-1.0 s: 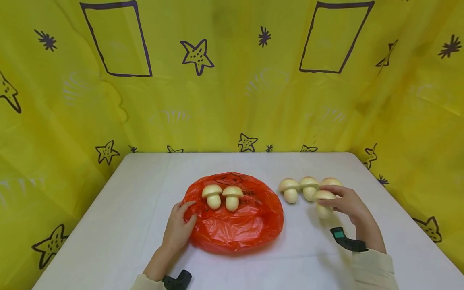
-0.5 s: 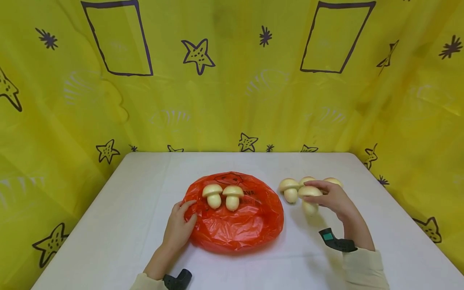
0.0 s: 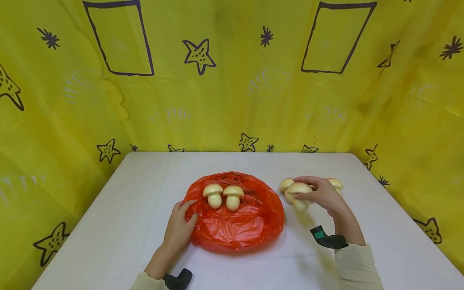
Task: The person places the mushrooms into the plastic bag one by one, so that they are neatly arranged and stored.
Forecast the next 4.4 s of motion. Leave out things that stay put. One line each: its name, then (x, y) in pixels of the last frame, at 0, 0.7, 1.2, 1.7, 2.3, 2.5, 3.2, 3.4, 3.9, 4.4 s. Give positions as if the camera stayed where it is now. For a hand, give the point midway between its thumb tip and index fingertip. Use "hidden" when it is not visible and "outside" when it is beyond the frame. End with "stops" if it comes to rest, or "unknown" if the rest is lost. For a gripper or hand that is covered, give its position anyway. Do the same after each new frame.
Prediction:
cream toy mushroom: (299, 195) (285, 191) (272, 191) (263, 191) (258, 193) (256, 194) (255, 195) (254, 196) stops
right hand: (298, 187) (284, 184) (270, 183) (262, 184) (256, 186) (255, 186) (253, 188) (252, 189) (250, 190) (249, 192)

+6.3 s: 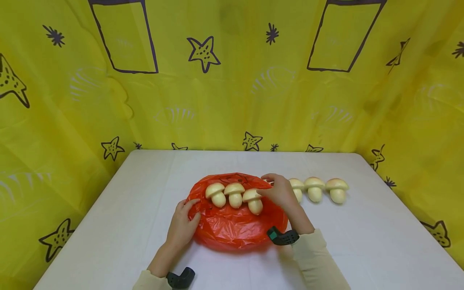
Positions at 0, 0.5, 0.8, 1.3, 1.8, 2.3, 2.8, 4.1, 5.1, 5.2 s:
cream toy mushroom: (297, 189) (297, 189) (297, 189) (297, 189) (297, 189) (292, 190) (291, 190) (289, 185) (278, 190) (278, 190)
right hand: (263, 184) (275, 181) (281, 179) (292, 180) (296, 182) (294, 184) (293, 184) (289, 177) (277, 184) (276, 184)

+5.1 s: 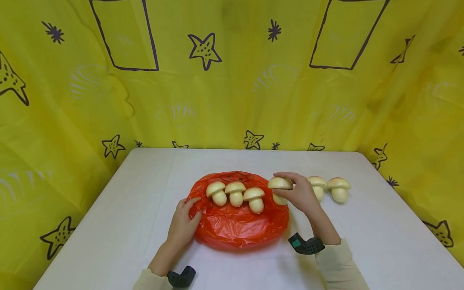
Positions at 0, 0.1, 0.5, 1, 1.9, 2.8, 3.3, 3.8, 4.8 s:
cream toy mushroom: (280, 190) (280, 190) (272, 193) (265, 196) (243, 202) (227, 207) (221, 210) (216, 211) (211, 214)
right hand: (278, 183) (278, 183) (271, 186) (260, 190) (238, 196) (223, 200) (216, 202) (213, 204) (209, 208)

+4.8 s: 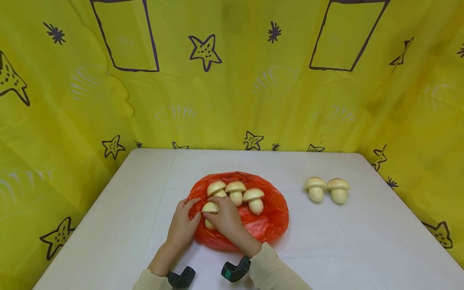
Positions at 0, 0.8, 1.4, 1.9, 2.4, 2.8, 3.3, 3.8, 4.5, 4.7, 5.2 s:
right hand: (209, 208) (221, 206) (246, 192) (262, 183) (280, 176) (293, 174) (308, 174) (320, 175) (331, 181) (331, 182) (325, 184)

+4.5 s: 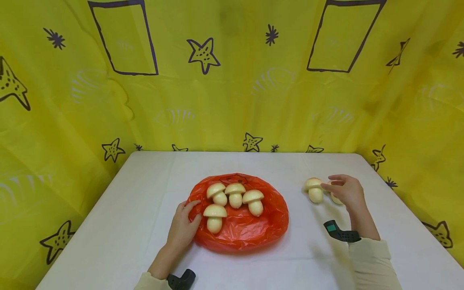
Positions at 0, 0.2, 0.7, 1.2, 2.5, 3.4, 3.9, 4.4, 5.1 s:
cream toy mushroom: (314, 190) (314, 190) (314, 190) (313, 190) (312, 190) (311, 192) (309, 193) (305, 192) (288, 194)
right hand: (330, 182) (330, 183) (324, 184) (315, 183) (311, 183) (310, 185) (309, 186) (305, 186) (286, 188)

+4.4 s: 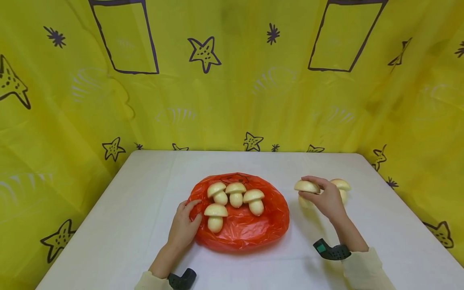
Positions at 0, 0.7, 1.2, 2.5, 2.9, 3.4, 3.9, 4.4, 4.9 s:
cream toy mushroom: (307, 192) (289, 193) (268, 197) (247, 208) (242, 211) (238, 216) (236, 218) (235, 221) (235, 222)
right hand: (306, 186) (287, 188) (267, 190) (244, 201) (240, 204) (235, 209) (234, 211) (232, 214) (233, 214)

